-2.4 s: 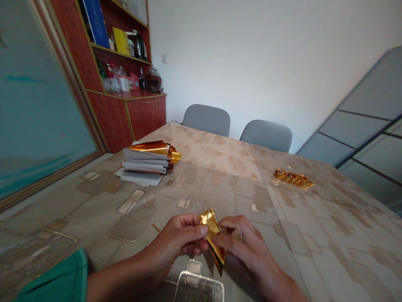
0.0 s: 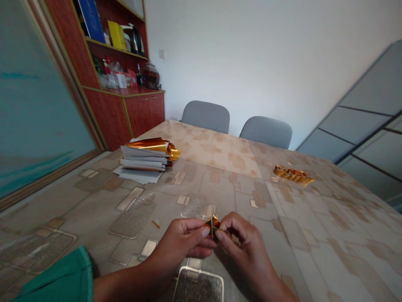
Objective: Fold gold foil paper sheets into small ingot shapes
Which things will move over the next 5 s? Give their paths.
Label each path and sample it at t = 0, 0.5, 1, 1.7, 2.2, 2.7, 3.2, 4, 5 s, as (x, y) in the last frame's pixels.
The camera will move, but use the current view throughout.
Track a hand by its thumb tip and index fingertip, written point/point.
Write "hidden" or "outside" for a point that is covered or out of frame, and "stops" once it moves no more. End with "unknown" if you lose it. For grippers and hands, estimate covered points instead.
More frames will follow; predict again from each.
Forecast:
folded gold foil ingot: (213, 226) (211, 219) (215, 224) (215, 227) (215, 226) (217, 222) (215, 225) (216, 225) (216, 255)
left hand: (218, 228)/(216, 232) (212, 221)/(210, 224) (214, 225)/(213, 226) (216, 226)/(214, 230) (216, 226)/(216, 232) (218, 227)/(207, 230) (216, 223)/(207, 228) (218, 226)/(210, 231) (214, 242)/(211, 249)
right hand: (218, 230)/(221, 241) (219, 231)/(221, 224) unknown

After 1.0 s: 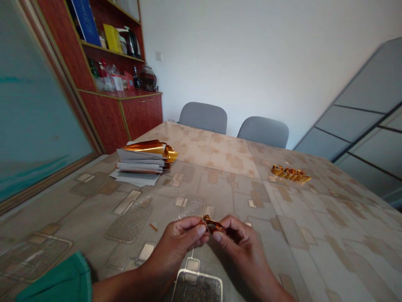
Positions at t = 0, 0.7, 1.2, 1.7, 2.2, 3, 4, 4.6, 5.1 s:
folded gold foil ingot: (212, 225) (213, 228) (213, 227) (215, 224) (213, 226) (214, 226) (214, 256) (219, 264) (219, 253)
left hand: (212, 226)/(211, 227) (213, 227)/(212, 231) (213, 227)/(214, 234) (216, 228)/(205, 232) (213, 224)/(205, 229) (215, 227)/(208, 233) (211, 243)/(208, 251) (214, 248)/(208, 258) (214, 245)/(214, 258)

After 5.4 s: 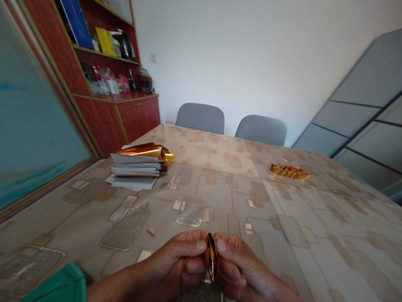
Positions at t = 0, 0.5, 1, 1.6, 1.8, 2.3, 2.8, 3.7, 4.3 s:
folded gold foil ingot: (212, 256) (213, 253) (208, 252) (205, 255) (207, 254) (208, 254) (208, 246) (211, 253) (205, 244)
right hand: (219, 240)/(234, 275) (221, 238)/(232, 274) (219, 238)/(231, 274) (216, 241)/(226, 274) (217, 237)/(230, 273) (216, 238)/(229, 273) (220, 238)/(218, 248) (222, 243)/(228, 276) (221, 242)/(224, 271)

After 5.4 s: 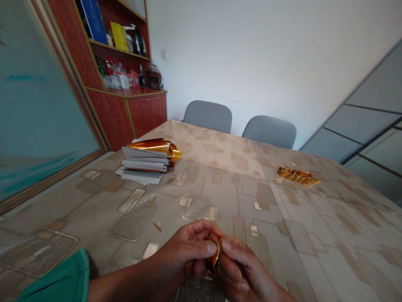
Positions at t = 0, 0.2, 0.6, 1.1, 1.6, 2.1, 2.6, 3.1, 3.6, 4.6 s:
folded gold foil ingot: (214, 253) (215, 253) (217, 248) (215, 249) (216, 253) (214, 230) (219, 235) (217, 247) (215, 251) (219, 230)
right hand: (223, 241)/(238, 279) (223, 240)/(236, 275) (227, 235)/(238, 266) (224, 236)/(234, 265) (226, 237)/(236, 269) (213, 248)/(217, 220) (214, 251)/(215, 239) (225, 232)/(232, 268) (225, 238)/(239, 276) (219, 229)/(216, 229)

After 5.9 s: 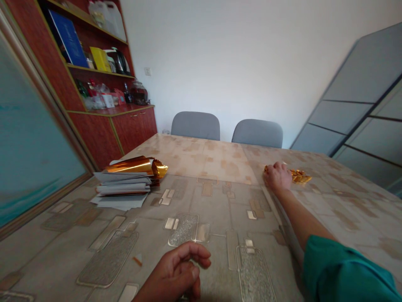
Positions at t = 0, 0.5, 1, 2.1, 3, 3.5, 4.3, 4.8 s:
gold foil sheet with white back: (131, 165) (131, 165) (132, 163) (205, 219) (220, 298) (223, 287) (221, 276) (221, 275)
left hand: (203, 268)/(205, 262) (197, 255)/(199, 270) (144, 161)/(146, 159) (185, 181)/(183, 188) outside (194, 282)/(200, 284) outside/(237, 295) outside/(236, 297)
right hand: (265, 171)/(268, 166) (247, 198)/(246, 205) (224, 246)/(226, 260) (236, 267)/(235, 209) outside (250, 282)/(248, 301) (242, 269)/(249, 281) (243, 265)/(249, 281)

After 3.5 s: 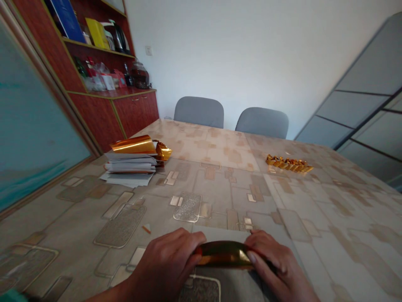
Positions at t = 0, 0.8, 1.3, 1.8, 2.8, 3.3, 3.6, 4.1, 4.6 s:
gold foil sheet with white back: (223, 253) (221, 246) (221, 245) (221, 246) (223, 244) (223, 246) (225, 245) stops
left hand: (198, 248)/(202, 250) (217, 280)/(235, 260) (216, 282)/(233, 262) (216, 275)/(233, 261) outside/(201, 262) (175, 274)/(205, 260) (185, 252)/(205, 257) (196, 284)/(208, 257) (200, 247)/(200, 256)
right hand: (247, 251)/(244, 266) (240, 241)/(246, 251) (241, 238)/(246, 251) (248, 239)/(243, 229) (250, 287)/(238, 265) unknown

